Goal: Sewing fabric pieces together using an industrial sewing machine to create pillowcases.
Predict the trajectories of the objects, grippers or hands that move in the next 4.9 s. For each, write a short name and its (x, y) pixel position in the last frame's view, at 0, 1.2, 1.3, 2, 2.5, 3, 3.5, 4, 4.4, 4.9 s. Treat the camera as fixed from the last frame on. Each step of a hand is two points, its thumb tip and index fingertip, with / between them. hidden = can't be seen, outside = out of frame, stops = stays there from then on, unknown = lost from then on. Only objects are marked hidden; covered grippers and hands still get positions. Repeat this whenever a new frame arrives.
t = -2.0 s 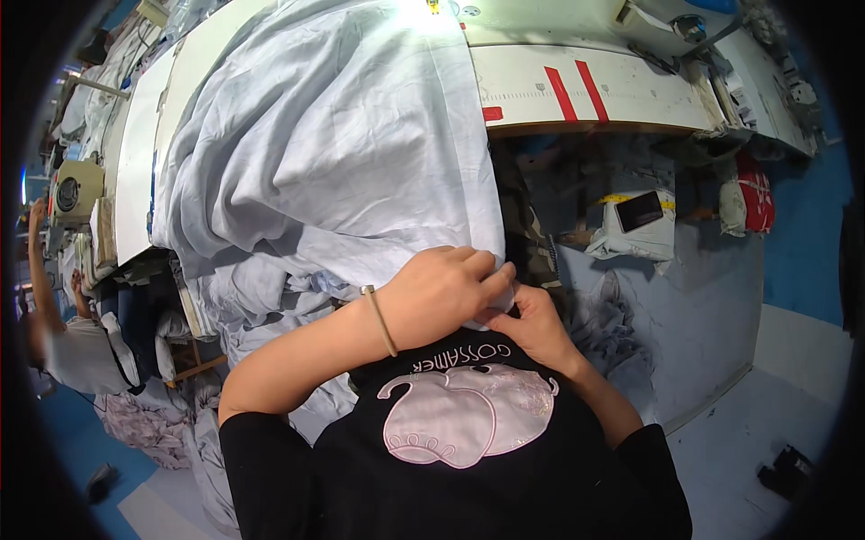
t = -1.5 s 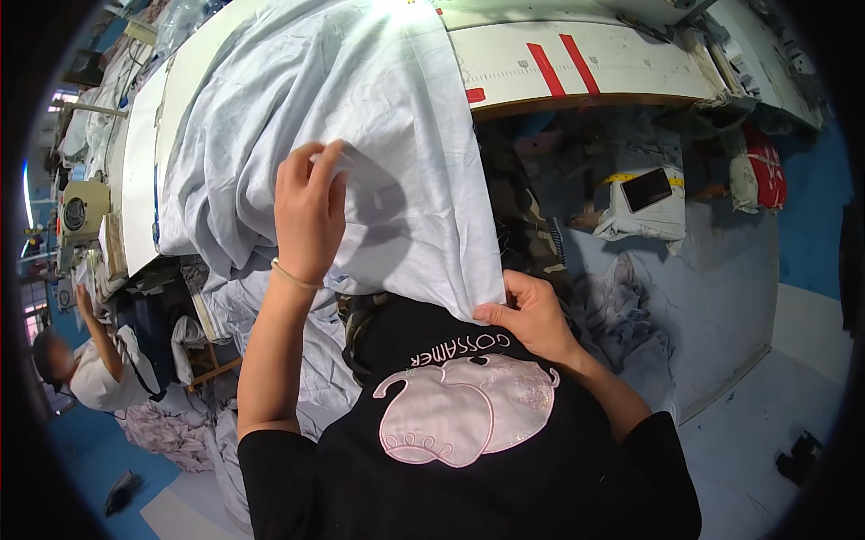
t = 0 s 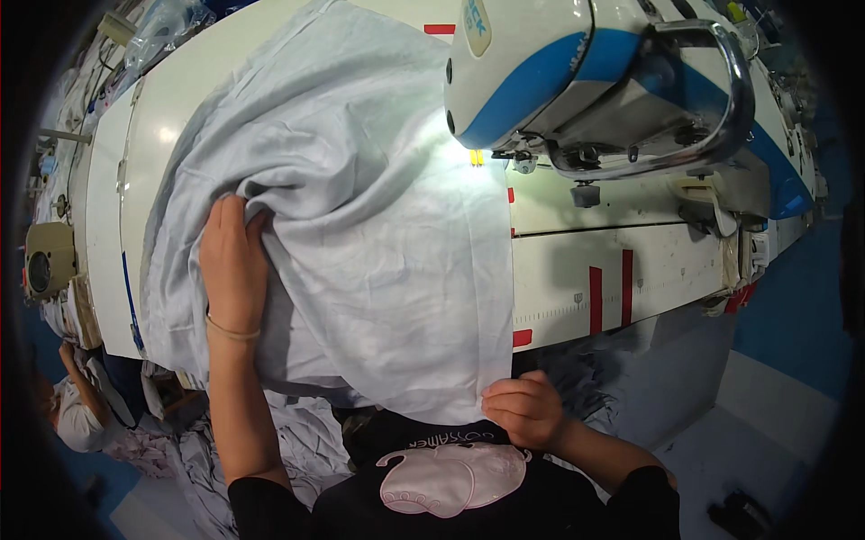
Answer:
large pale blue-gray fabric: (345, 256) (337, 227) (348, 232) (305, 407) (309, 255) (320, 336) (311, 351) (328, 391) (335, 362) (328, 287)
left hand: (257, 214)/(245, 208) (266, 67)/(254, 63) (261, 73)/(248, 66) (118, 169)/(109, 166) (146, 201)/(135, 181) (442, 427)/(437, 394) (400, 428)/(401, 423) (428, 492)/(438, 490) (482, 454)/(485, 450) (277, 324)/(270, 318)
right hand: (490, 413)/(491, 414) (514, 219)/(487, 218) (522, 225)/(497, 212) (463, 529)/(435, 486) (498, 351)/(508, 321) (444, 405)/(437, 393) (433, 397)/(431, 375) (476, 442)/(469, 442) (504, 424)/(499, 419) (489, 416)/(482, 420)

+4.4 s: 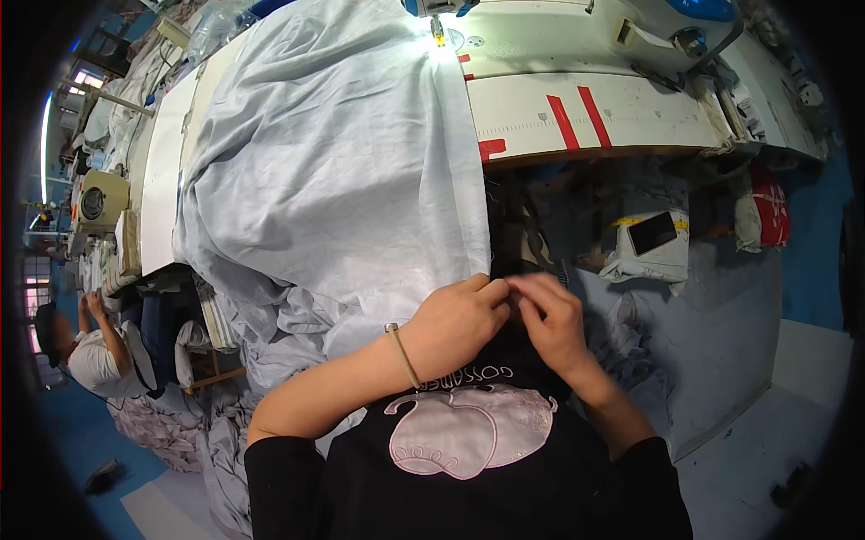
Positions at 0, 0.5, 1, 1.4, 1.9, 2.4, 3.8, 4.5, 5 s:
large pale blue-gray fabric: (338, 196) (345, 166) (349, 122) (359, 117) (353, 119) (326, 138) (318, 194) (364, 246) (298, 265)
left hand: (491, 329)/(494, 321) (298, 182)/(292, 175) (311, 118)/(307, 113) (311, 76)/(308, 67) (312, 45)/(307, 44) (266, 170)/(252, 149) (429, 295)/(416, 260) (347, 387)/(346, 374) (383, 369)/(360, 351)
right hand: (516, 296)/(507, 284) (497, 287)/(488, 285) (500, 238)/(495, 236) (495, 170)/(482, 164) (475, 103)/(461, 99) (472, 254)/(474, 219) (426, 342)/(427, 328) (510, 221)/(500, 199) (379, 204)/(369, 183)

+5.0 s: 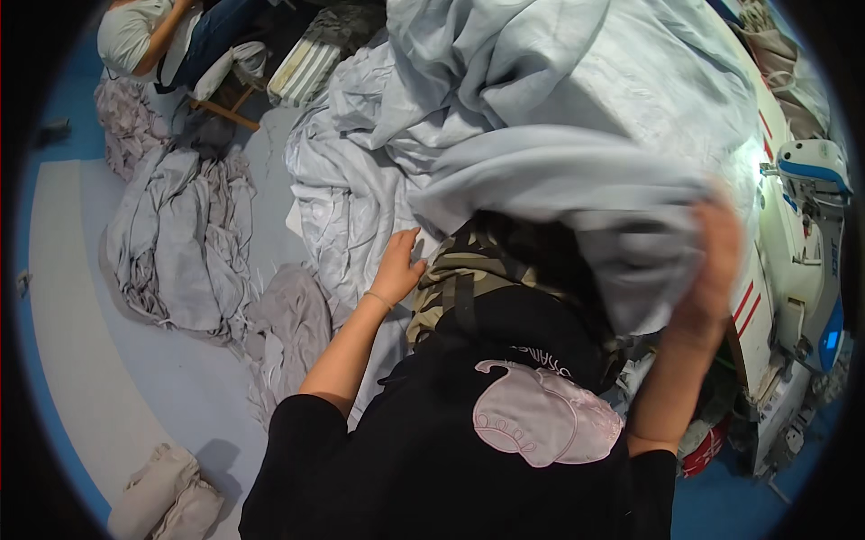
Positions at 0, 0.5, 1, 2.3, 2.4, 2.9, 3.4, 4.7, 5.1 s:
large pale blue-gray fabric: (541, 142) (575, 161) (587, 129) (568, 159) (562, 159) (570, 166) (593, 172) (585, 173) (583, 174)
left hand: (420, 265)/(418, 230) (508, 193)/(524, 179) (533, 200)/(544, 190) (446, 211)/(447, 203) (452, 214)/(450, 194) (464, 206)/(472, 177) (483, 191)/(493, 179) (497, 227)/(503, 212) (449, 177)/(455, 172)
right hand: (693, 234)/(686, 201) (753, 398)/(762, 390) (741, 268)/(733, 235) (619, 274)/(622, 254) (581, 232)/(583, 213) (683, 240)/(675, 242) (768, 320)/(760, 318) (777, 418)/(777, 413) (791, 416)/(792, 408)

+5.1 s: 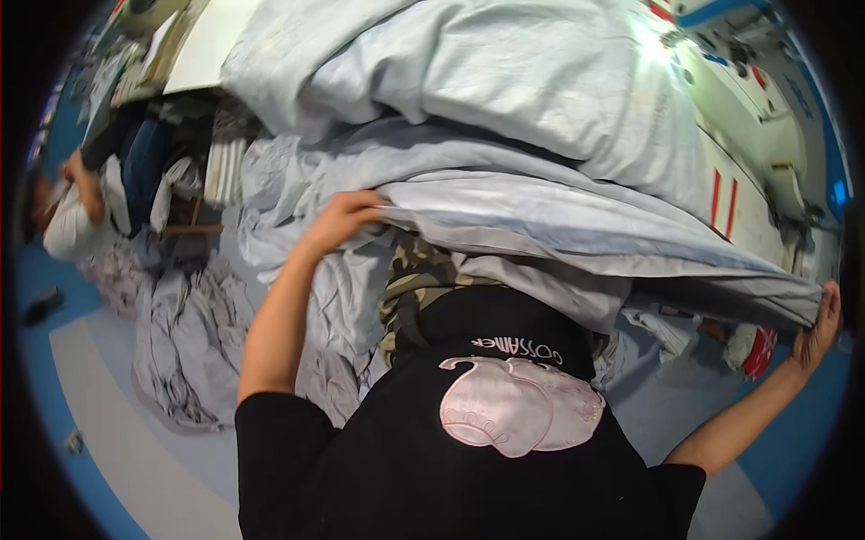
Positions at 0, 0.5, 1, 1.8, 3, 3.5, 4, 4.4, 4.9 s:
large pale blue-gray fabric: (473, 155) (541, 173) (526, 157) (506, 159) (563, 160) (544, 179) (518, 156) stops
left hand: (367, 215)/(372, 207) (131, 137)/(139, 130) (136, 111)/(144, 107) (144, 120)/(147, 111) (572, 247)/(563, 247) (192, 117)/(200, 119) (234, 127)/(239, 135) (230, 130)/(234, 138) (395, 155)/(410, 142)
right hand: (829, 292)/(827, 282) (714, 320)/(713, 312) (677, 304)/(681, 297) (658, 275)/(663, 286) (614, 287)/(617, 262) (631, 296)/(629, 287) (612, 271)/(616, 261) (605, 271)/(610, 260) (599, 262)/(600, 262)

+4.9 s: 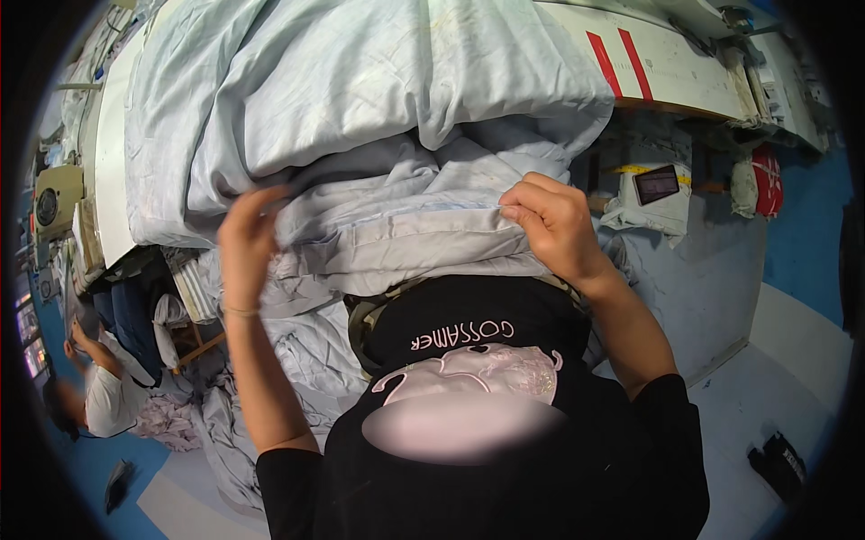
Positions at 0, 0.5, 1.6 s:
large pale blue-gray fabric: (365, 162) (397, 143) (379, 161)
left hand: (280, 222)/(285, 203) (267, 290)/(267, 287) (178, 286)/(182, 297)
right hand: (510, 208)/(511, 208) (578, 206)/(566, 184) (528, 210)/(527, 193)

